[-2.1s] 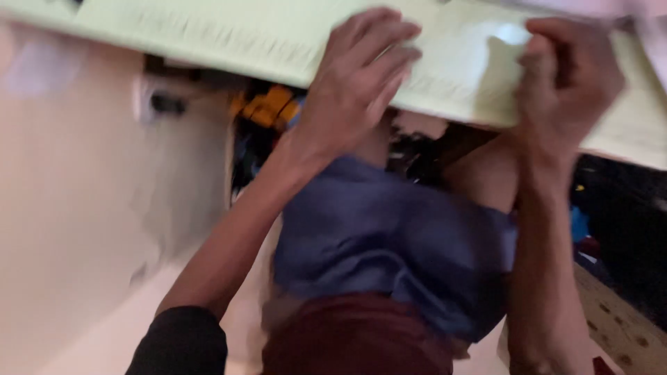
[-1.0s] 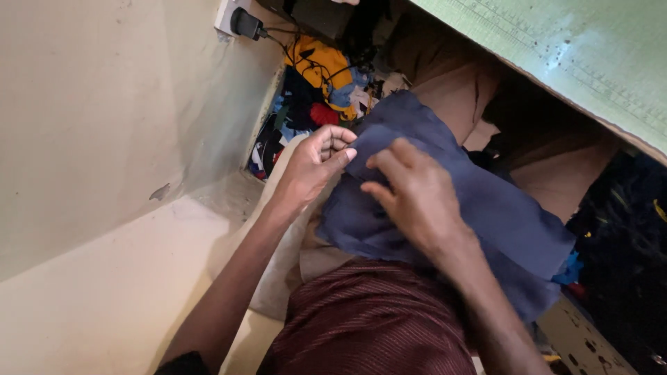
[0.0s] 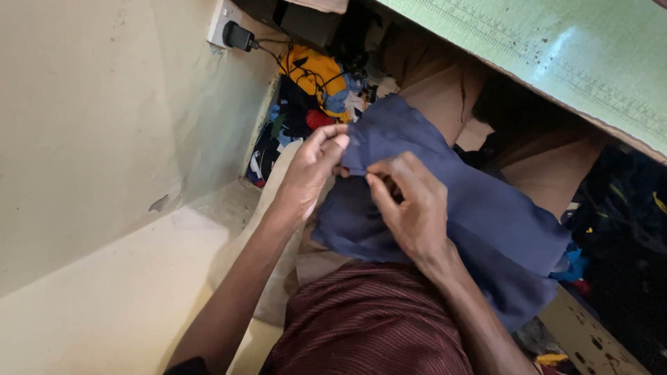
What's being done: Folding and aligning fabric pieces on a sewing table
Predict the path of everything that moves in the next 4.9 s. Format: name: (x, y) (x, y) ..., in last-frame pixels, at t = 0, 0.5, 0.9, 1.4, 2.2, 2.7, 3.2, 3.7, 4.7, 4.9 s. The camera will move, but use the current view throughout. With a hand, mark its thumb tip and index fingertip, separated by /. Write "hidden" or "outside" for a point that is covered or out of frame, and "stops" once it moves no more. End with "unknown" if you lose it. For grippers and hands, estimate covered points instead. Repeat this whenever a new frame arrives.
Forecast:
navy fabric strip: (461, 198) (480, 209) (490, 208) (493, 209) (412, 209) (398, 204) (394, 204) (396, 209) (455, 205) (460, 205)
left hand: (344, 141)/(351, 126) (358, 147)/(364, 133) (381, 170)/(364, 141) (351, 148)/(356, 144) (369, 140)/(373, 138) (381, 145)/(383, 140) (383, 147)/(390, 141) (398, 156)/(399, 145) (344, 145)/(338, 135) (344, 145)/(337, 136)
right hand: (368, 173)/(369, 166) (385, 149)/(382, 127) (392, 156)/(382, 133) (374, 153)/(371, 144) (378, 159)/(377, 146) (391, 164)/(387, 144) (397, 152)/(401, 144) (399, 153)/(406, 149) (555, 233)/(562, 233) (557, 230)/(565, 231)

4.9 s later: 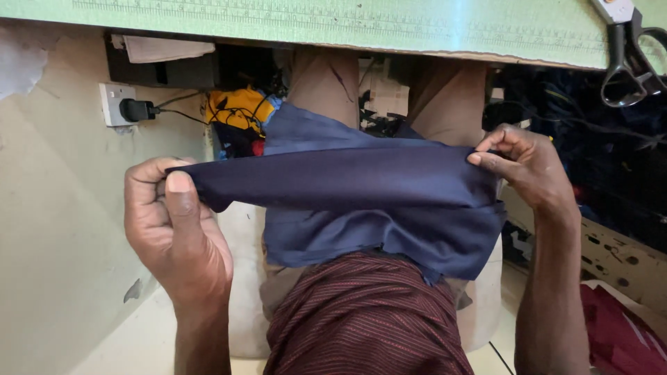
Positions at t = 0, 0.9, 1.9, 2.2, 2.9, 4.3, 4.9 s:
navy fabric strip: (344, 178) (366, 61) (362, 68) outside (357, 0) outside hidden
left hand: (177, 176)/(181, 169) outside outside (337, 36)/(349, 16) (334, 102)/(325, 108) outside outside
right hand: (472, 159)/(477, 157) (347, 210)/(354, 219) (349, 191)/(366, 208) (345, 159)/(359, 181) (359, 118)/(366, 119) outside (418, 7)/(407, 11)

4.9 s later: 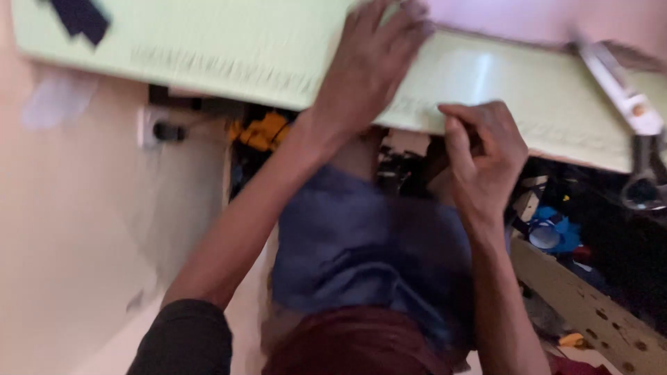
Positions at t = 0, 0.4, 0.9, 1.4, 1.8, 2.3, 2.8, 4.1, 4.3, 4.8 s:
stack of navy fabric pieces: (370, 255) (352, 252) (345, 252) (391, 261) (373, 259) (377, 258) (380, 264) (392, 251) (367, 256) (394, 254)
left hand: (409, 48)/(429, 26) (277, 224)/(271, 208) (265, 217)/(266, 209) (292, 231)/(285, 215) (280, 225)/(273, 202) (333, 240)/(327, 197) (346, 276)/(347, 262) (288, 240)/(287, 213) (278, 240)/(281, 213) (281, 232)/(277, 207)
right hand: (452, 112)/(441, 110) (304, 221)/(299, 207) (280, 211)/(272, 206) (275, 228)/(268, 218) (432, 223)/(433, 208) (427, 250)/(441, 216) (391, 295)/(406, 273) (503, 296)/(507, 274) (401, 252)/(402, 246) (307, 231)/(306, 227)

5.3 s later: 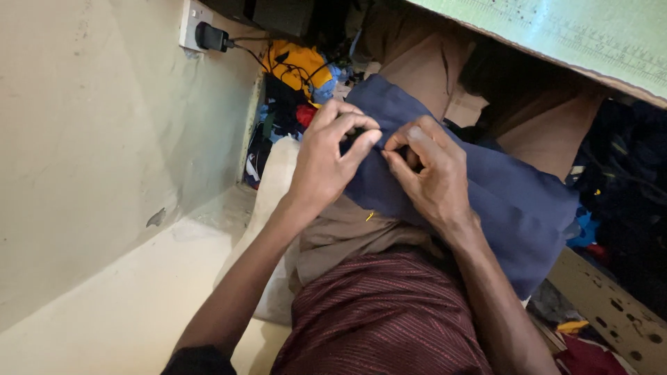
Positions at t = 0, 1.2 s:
stack of navy fabric pieces: (474, 193) (508, 211)
left hand: (376, 131)/(376, 125) (385, 159)/(393, 152)
right hand: (385, 148)/(389, 147) (397, 162)/(406, 163)

